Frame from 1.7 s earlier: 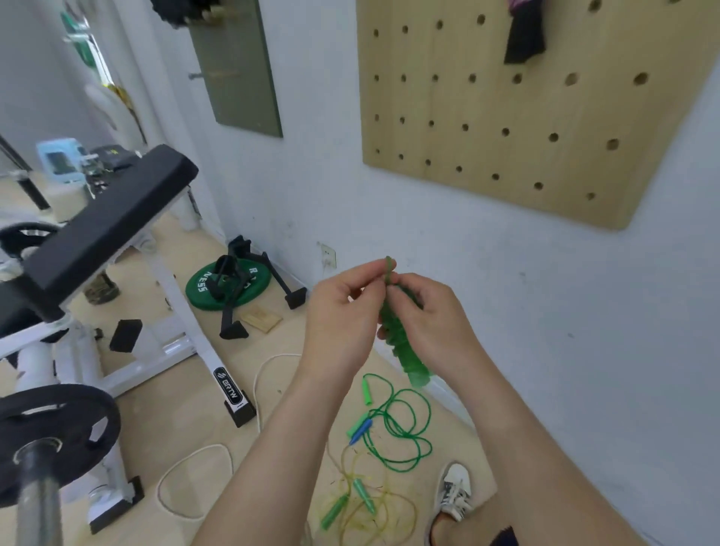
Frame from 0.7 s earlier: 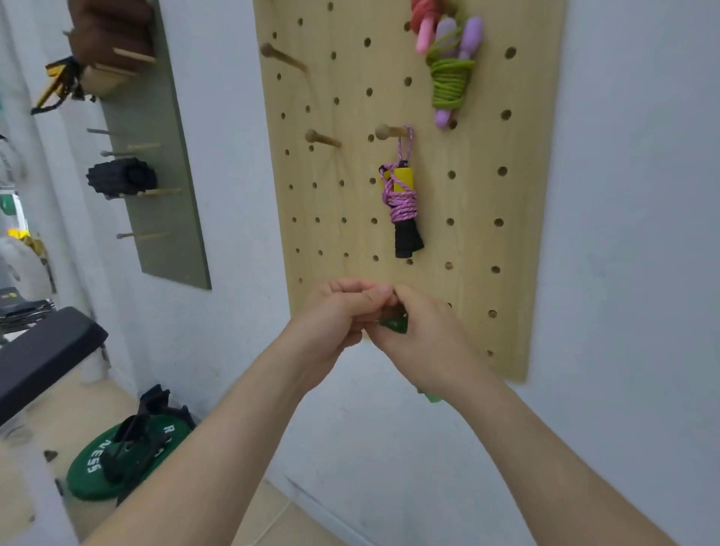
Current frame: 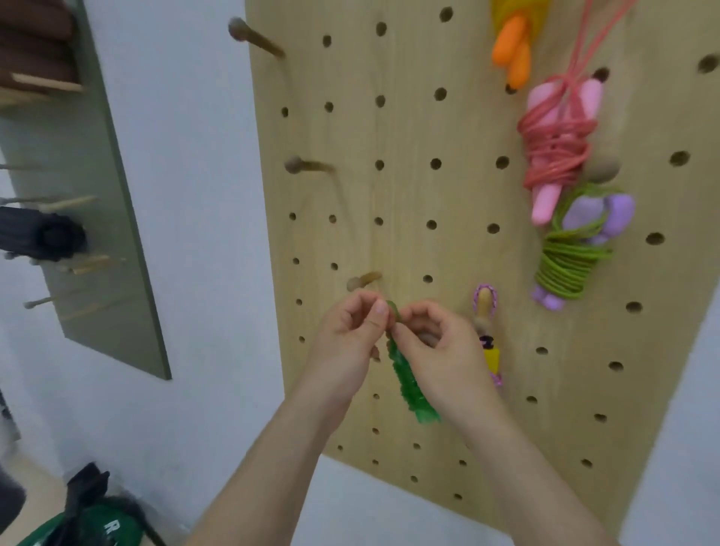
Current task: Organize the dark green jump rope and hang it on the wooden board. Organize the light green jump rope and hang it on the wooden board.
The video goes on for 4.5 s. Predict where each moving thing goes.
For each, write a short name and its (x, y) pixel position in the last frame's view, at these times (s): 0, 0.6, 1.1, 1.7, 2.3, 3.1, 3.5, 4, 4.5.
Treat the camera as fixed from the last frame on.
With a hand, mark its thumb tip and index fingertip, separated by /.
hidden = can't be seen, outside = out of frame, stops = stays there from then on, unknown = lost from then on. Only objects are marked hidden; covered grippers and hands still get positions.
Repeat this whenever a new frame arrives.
bundled dark green jump rope: (411, 383) (414, 175) (374, 37) outside (396, 13) (377, 7) (377, 7) hidden hidden
left hand: (385, 304)/(397, 317) outside outside outside outside outside (342, 130)/(355, 141) outside outside
right hand: (390, 322)/(389, 327) outside outside outside outside outside (356, 162)/(341, 158) outside outside

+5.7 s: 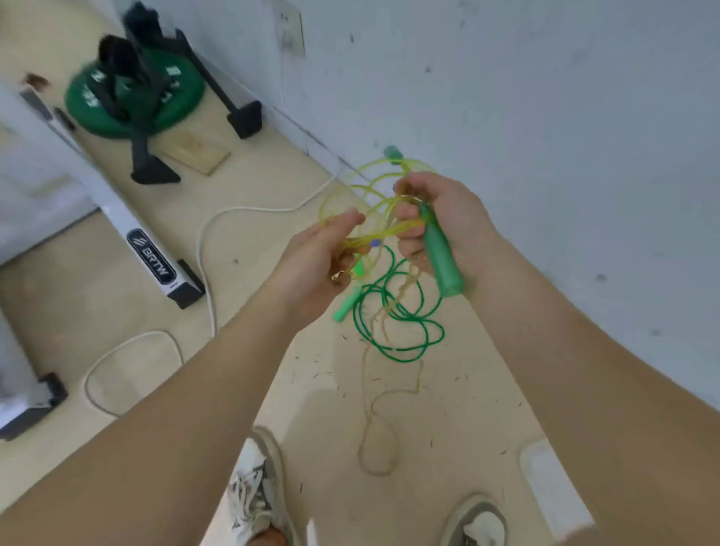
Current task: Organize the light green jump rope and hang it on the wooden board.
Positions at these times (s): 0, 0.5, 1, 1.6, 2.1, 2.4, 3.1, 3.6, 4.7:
light green jump rope with yellowish cord: (399, 229) (377, 202) (297, 248) (308, 284) (339, 272) (374, 251) (347, 253) (362, 234) (369, 243)
blue-handled jump rope with tan cord: (388, 310) (437, 292) (405, 322) stops
left hand: (361, 214)/(366, 217) (387, 285)/(367, 206) (265, 187)/(296, 266) (245, 145)/(247, 171) (203, 180)/(177, 206) (217, 256)/(204, 236) (274, 177)/(283, 201) (351, 231)/(349, 215) (341, 243)/(349, 222)
right hand: (399, 183)/(398, 192) (388, 112)/(363, 139) (427, 247)/(416, 216) (300, 317)/(321, 283) (371, 273)/(401, 288) (386, 234)/(391, 271) (345, 260)/(339, 282) (371, 203)/(358, 213) (378, 182)/(382, 215)

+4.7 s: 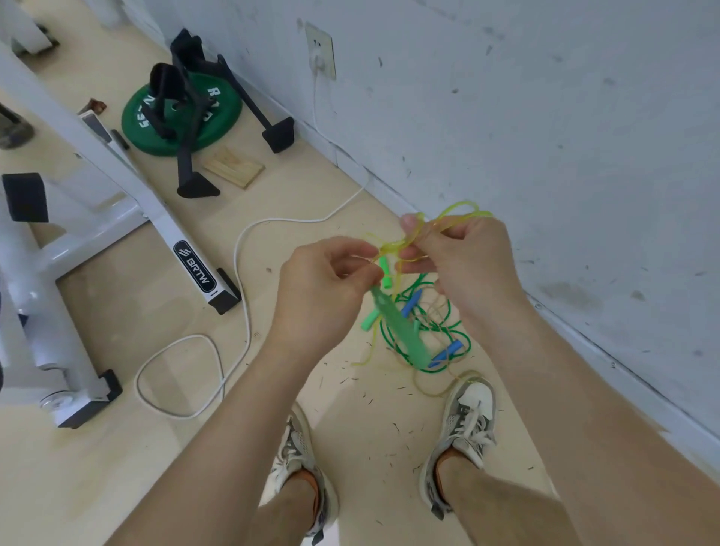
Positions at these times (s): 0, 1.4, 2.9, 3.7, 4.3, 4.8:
light green jump rope with yellowish cord: (396, 276) (398, 278) (425, 261) (400, 265) (401, 265) (395, 258)
left hand: (370, 270)/(377, 252) (403, 288)/(390, 279) (234, 258)/(247, 236) (379, 270)/(383, 280) (374, 277)/(382, 243) (352, 288)/(377, 260)
right hand: (405, 214)/(408, 245) (399, 226)/(405, 259) (462, 214)/(468, 248) (415, 214)/(414, 246) (425, 231)/(415, 209) (430, 213)/(413, 211)

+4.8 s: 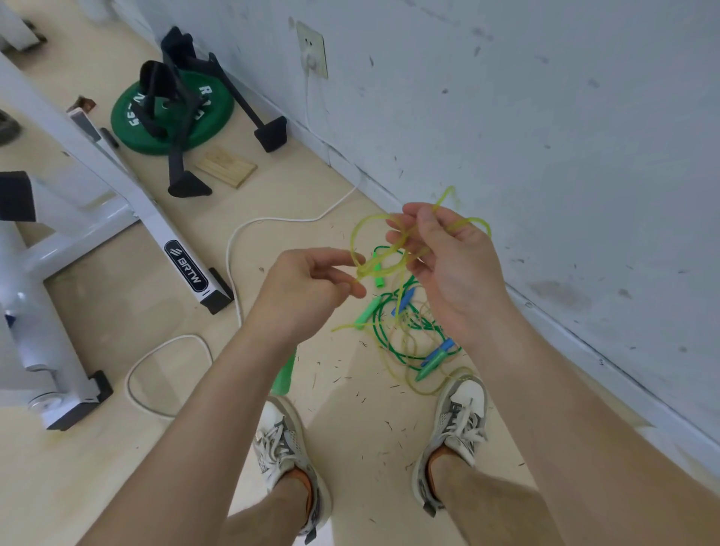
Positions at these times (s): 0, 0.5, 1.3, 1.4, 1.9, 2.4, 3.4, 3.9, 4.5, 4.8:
light green jump rope with yellowish cord: (385, 257) (368, 270) (369, 279) (370, 278) (348, 327) (379, 268) (344, 319) (346, 308) (387, 293) (391, 312)
left hand: (342, 286)/(367, 259) (349, 254)/(346, 231) (306, 262)/(314, 259) (307, 251)/(309, 242) (366, 260)/(359, 244) (253, 249)/(268, 244) (336, 259)/(348, 213) (303, 277)/(326, 192) (269, 278)/(297, 200) (320, 288)/(372, 217)
right hand: (419, 212)/(402, 210) (401, 221)/(381, 239) (449, 204)/(424, 248) (443, 221)/(428, 263) (367, 292)/(351, 293) (513, 211)/(487, 232) (325, 333)/(314, 306) (353, 284)/(343, 302) (414, 224)/(406, 275) (372, 282)/(350, 246)

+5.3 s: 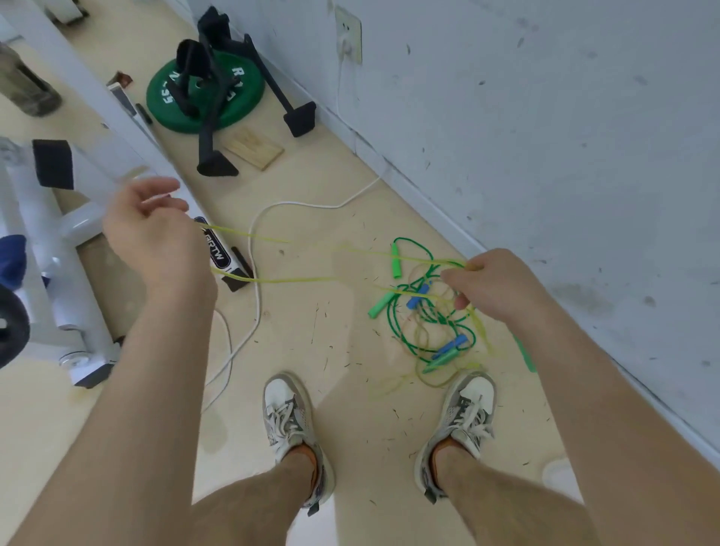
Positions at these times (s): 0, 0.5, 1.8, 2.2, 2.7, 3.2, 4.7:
light green jump rope with yellowish cord: (422, 279) (431, 324) (404, 300) (432, 295) (406, 282) (380, 300) (417, 281)
left hand: (164, 233)/(173, 183) (421, 296)/(428, 285) (256, 196)/(269, 169) (426, 302)/(436, 285) (355, 230)/(371, 242) (321, 212)/(339, 221) (380, 264)/(357, 285)
right hand: (448, 275)/(456, 298) (421, 225)/(433, 246) (403, 297)/(409, 320) (459, 210)/(454, 224) (414, 241)/(406, 212) (369, 278)/(366, 269) (475, 246)/(460, 246)

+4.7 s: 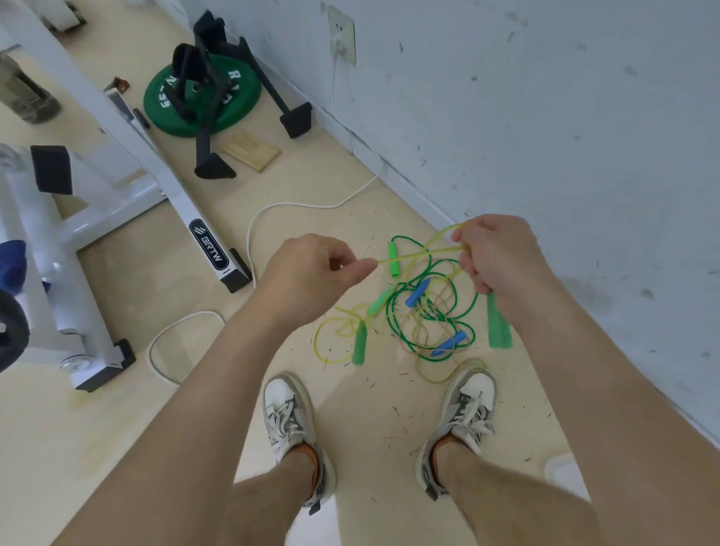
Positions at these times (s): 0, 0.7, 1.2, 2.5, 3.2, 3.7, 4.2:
light green jump rope with yellowish cord: (411, 276) (425, 318) (381, 308) (374, 256) (394, 284) (371, 321) (409, 254)
left hand: (373, 259)/(351, 281) (405, 257)/(415, 267) (367, 237)/(379, 233) (349, 171)/(371, 232) (372, 297)/(383, 307) (402, 319)/(377, 304) (385, 245)/(380, 274)
right hand: (468, 239)/(453, 240) (429, 220)/(422, 227) (356, 255)/(349, 257) (356, 283)/(394, 290) (378, 316)/(403, 300) (374, 328)/(401, 328) (408, 267)/(410, 287)

